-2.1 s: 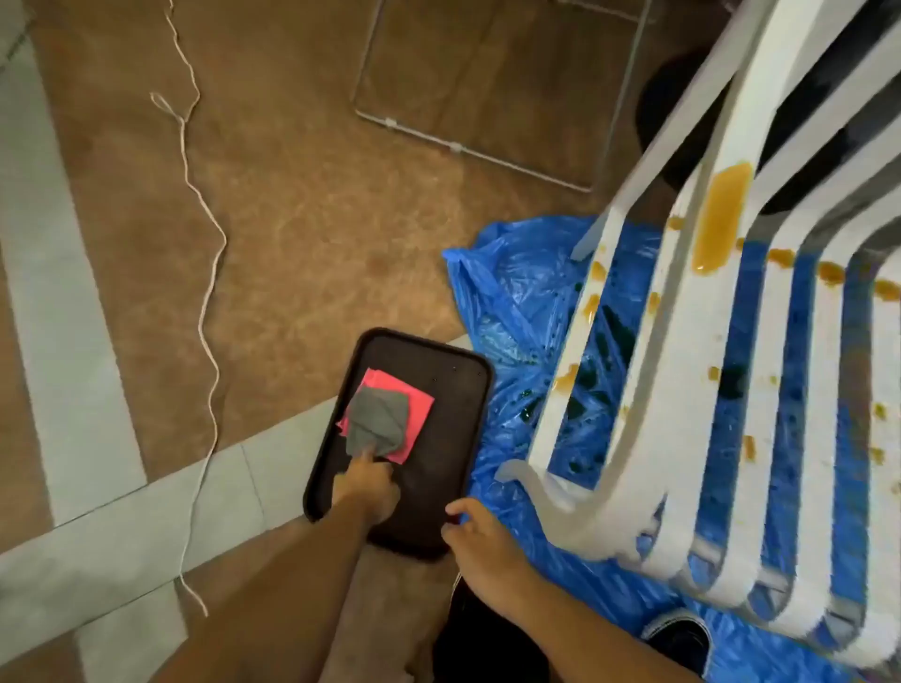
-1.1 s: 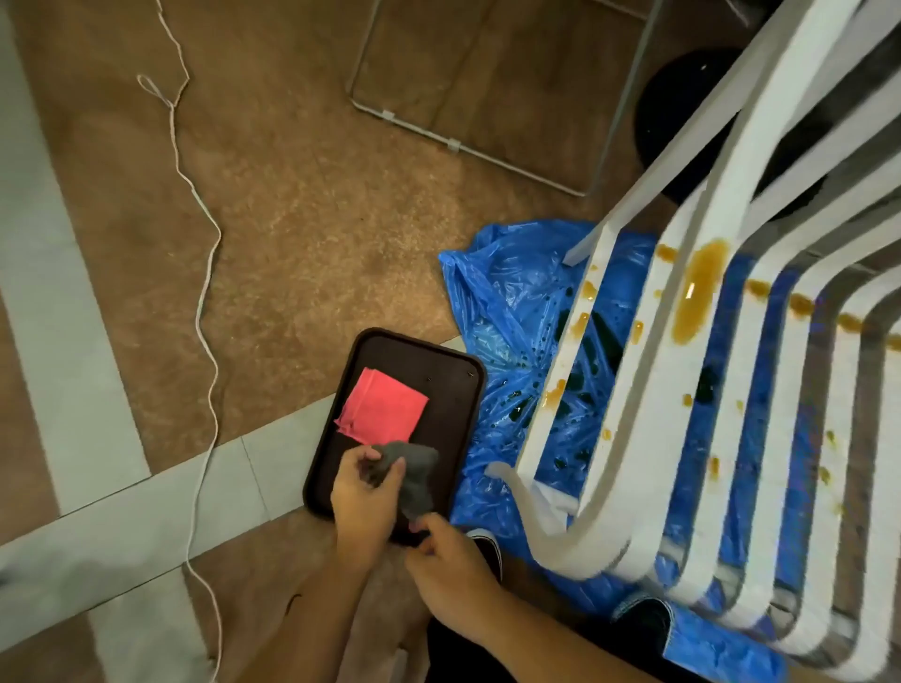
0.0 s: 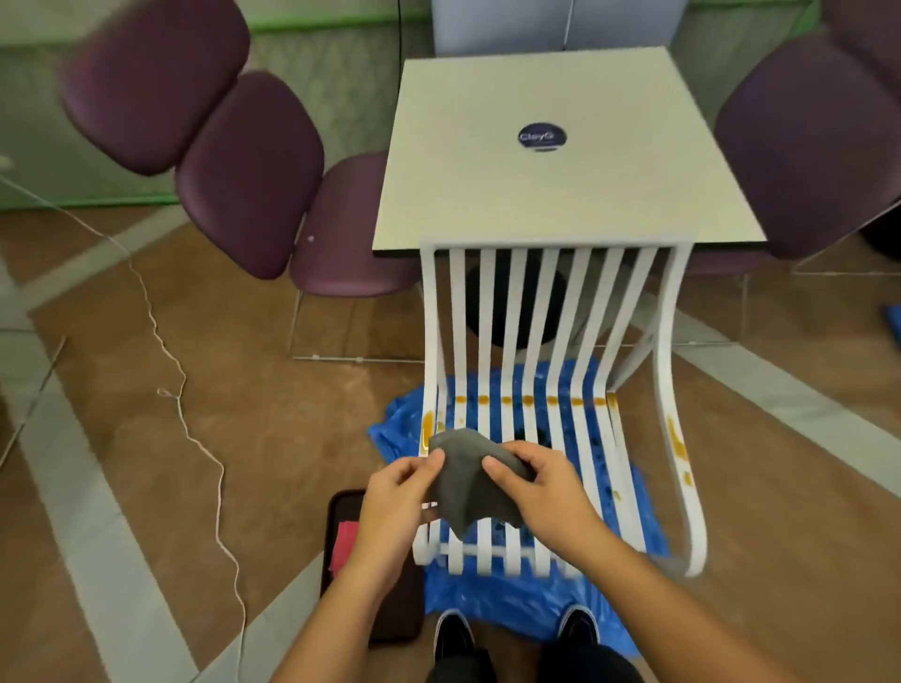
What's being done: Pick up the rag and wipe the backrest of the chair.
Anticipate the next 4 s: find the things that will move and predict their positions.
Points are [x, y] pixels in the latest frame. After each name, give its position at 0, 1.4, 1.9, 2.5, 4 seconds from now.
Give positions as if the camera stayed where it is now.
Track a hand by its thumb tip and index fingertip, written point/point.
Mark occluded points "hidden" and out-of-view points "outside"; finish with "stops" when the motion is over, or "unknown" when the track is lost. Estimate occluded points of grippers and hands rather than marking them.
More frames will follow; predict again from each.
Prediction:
gray rag: [470, 479] [686, 457] [728, 523] [795, 453] [571, 352]
left hand: [441, 453]/[451, 472] [692, 396]/[669, 412] [703, 488]/[687, 476] [702, 404]/[747, 398] [494, 343]/[509, 356]
right hand: [486, 460]/[479, 460] [732, 412]/[703, 378] [762, 496]/[724, 436] [853, 394]/[847, 352] [582, 320]/[575, 329]

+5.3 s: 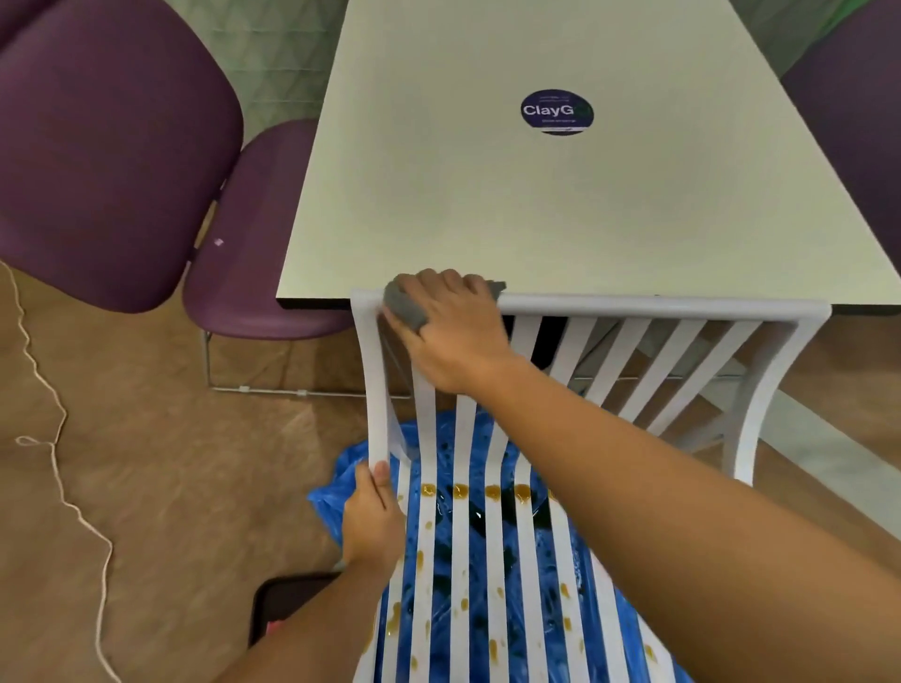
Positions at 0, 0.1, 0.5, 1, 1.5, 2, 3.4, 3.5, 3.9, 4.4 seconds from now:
gray rag: [422, 297] [492, 296] [761, 287] [421, 291] [469, 281] [781, 272] [612, 297] [537, 296] [370, 302] [388, 437]
right hand: [396, 309]/[407, 294] [460, 298]/[468, 303] [738, 265]/[741, 307] [380, 296]/[395, 298] [454, 279]/[468, 293] [774, 253]/[777, 305] [575, 289]/[575, 304] [506, 292]/[509, 304] [334, 342]/[328, 305] [378, 482]/[354, 450]

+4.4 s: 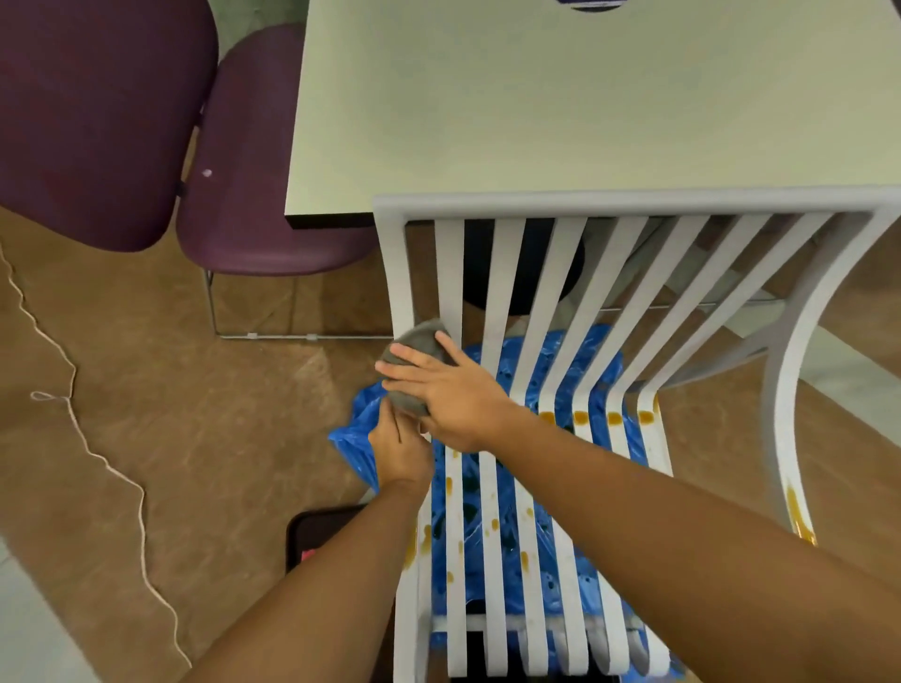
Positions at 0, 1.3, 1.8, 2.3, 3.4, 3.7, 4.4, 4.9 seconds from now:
gray rag: [417, 363] [414, 444] [412, 438] [403, 325] [413, 490] [407, 514] [405, 536] [407, 425]
left hand: [406, 409]/[416, 392] [373, 570]/[416, 594] [364, 589]/[416, 618] [395, 590]/[423, 604] [372, 592]/[420, 633] stops
right hand: [410, 409]/[382, 378] [398, 482]/[384, 453] [402, 473]/[382, 438] [382, 351]/[374, 323] [401, 512]/[393, 471] [398, 541]/[386, 500] [394, 568]/[384, 520] [398, 456]/[389, 410]

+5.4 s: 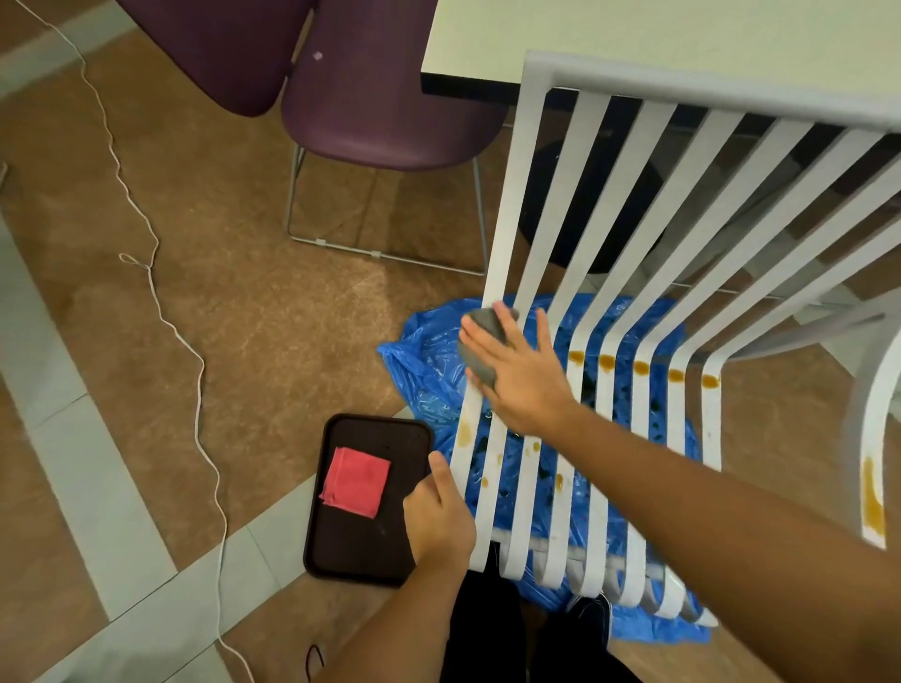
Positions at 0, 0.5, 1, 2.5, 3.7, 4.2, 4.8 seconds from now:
gray rag: [486, 342] [472, 390] [478, 301] [452, 452] [449, 441] [450, 536] [693, 573]
left hand: [439, 454]/[473, 496] [433, 457]/[462, 506] [427, 458]/[454, 506] [390, 481]/[404, 472] [371, 485]/[406, 485] [399, 513]/[420, 529] [568, 506]/[581, 517]
right hand: [469, 369]/[464, 329] [445, 414]/[446, 375] [445, 330]/[464, 305] [418, 482]/[435, 491] [413, 457]/[435, 469] [422, 560]/[424, 564] [736, 535]/[682, 529]

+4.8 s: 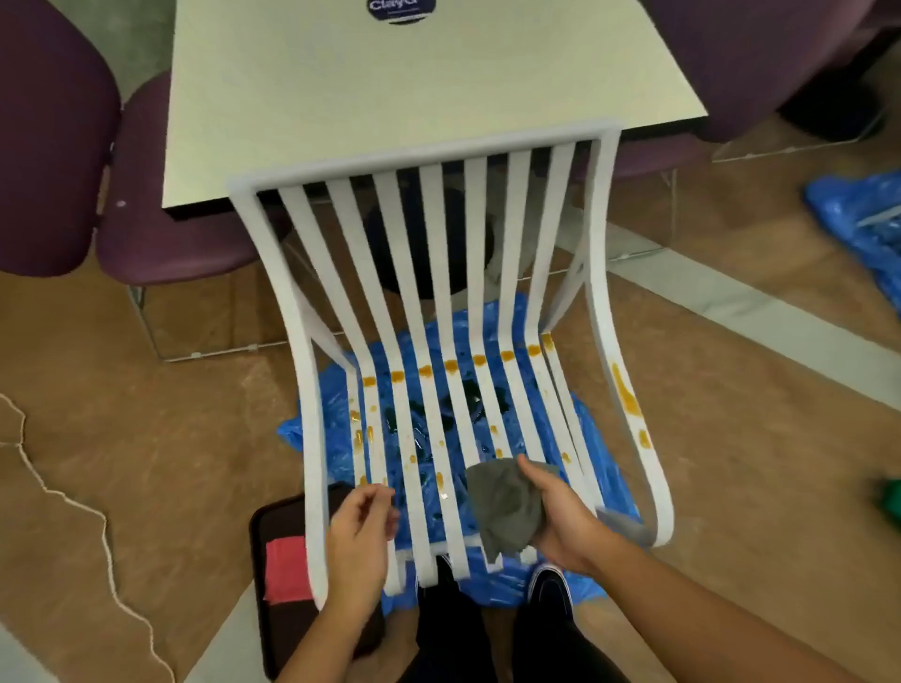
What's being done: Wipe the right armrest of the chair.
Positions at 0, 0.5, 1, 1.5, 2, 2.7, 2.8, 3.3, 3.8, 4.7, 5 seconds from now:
gray rag: [505, 504] [543, 498] [599, 480] [623, 265] [619, 354] [614, 369] [605, 336] [654, 398] [617, 329] [629, 364] [651, 423]
left hand: [384, 493]/[396, 497] [550, 475]/[549, 478] [589, 450]/[587, 447] [554, 399]/[566, 402] [635, 480]/[637, 482] [686, 478]/[670, 499] [691, 478]/[671, 502] [665, 502]/[662, 498] [663, 502]/[656, 490] [668, 518]/[649, 495] [670, 512]/[659, 499]
right hand: [520, 461]/[495, 474] [545, 487]/[528, 474] [588, 464]/[572, 463] [620, 284]/[614, 258] [620, 365]/[607, 342] [611, 385]/[613, 350] [604, 354]/[606, 319] [655, 409]/[635, 389] [616, 338]/[608, 314] [629, 371]/[619, 358] [651, 437]/[639, 409]

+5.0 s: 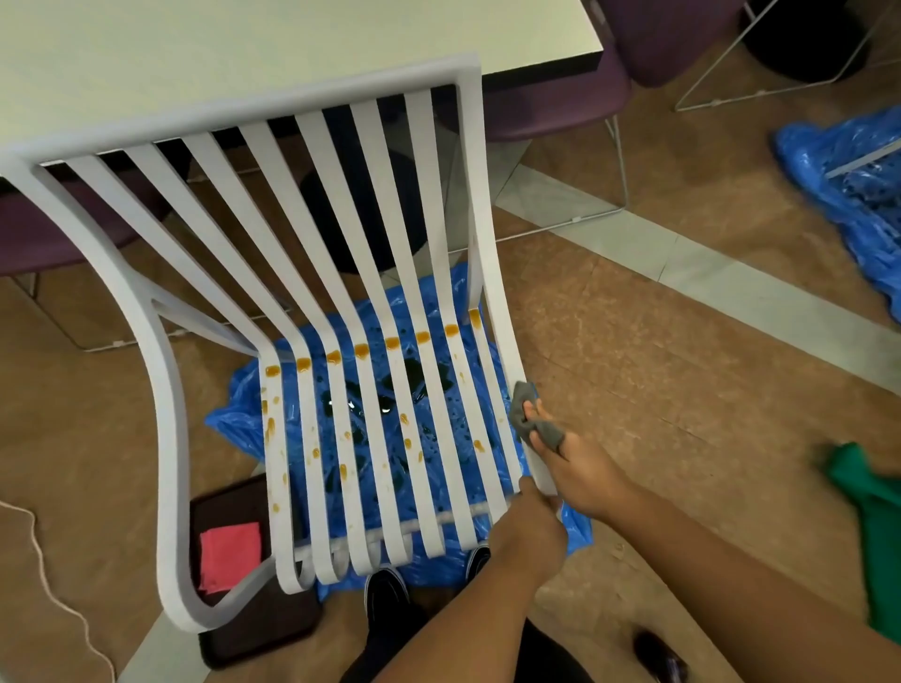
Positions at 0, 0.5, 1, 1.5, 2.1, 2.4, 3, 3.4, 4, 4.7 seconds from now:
gray rag: [534, 415] [510, 333] [546, 481] [507, 368] [514, 391] [510, 408] [521, 433] [519, 427] [507, 368] [532, 427]
left hand: [552, 510]/[545, 495] [553, 491]/[546, 500] [523, 516]/[526, 518] [391, 479]/[399, 486] [207, 495]/[208, 487] [190, 508]/[138, 499] [189, 503]/[160, 494] [185, 501]/[157, 492] [187, 470]/[150, 457] [183, 468]/[144, 449]
right hand: [530, 432]/[525, 399] [507, 343]/[505, 328] [543, 508]/[538, 468] [495, 388]/[504, 347] [505, 422]/[502, 407] [478, 442]/[495, 415] [491, 365]/[526, 380] [497, 380]/[516, 393] [479, 319]/[500, 328] [502, 378]/[519, 385]

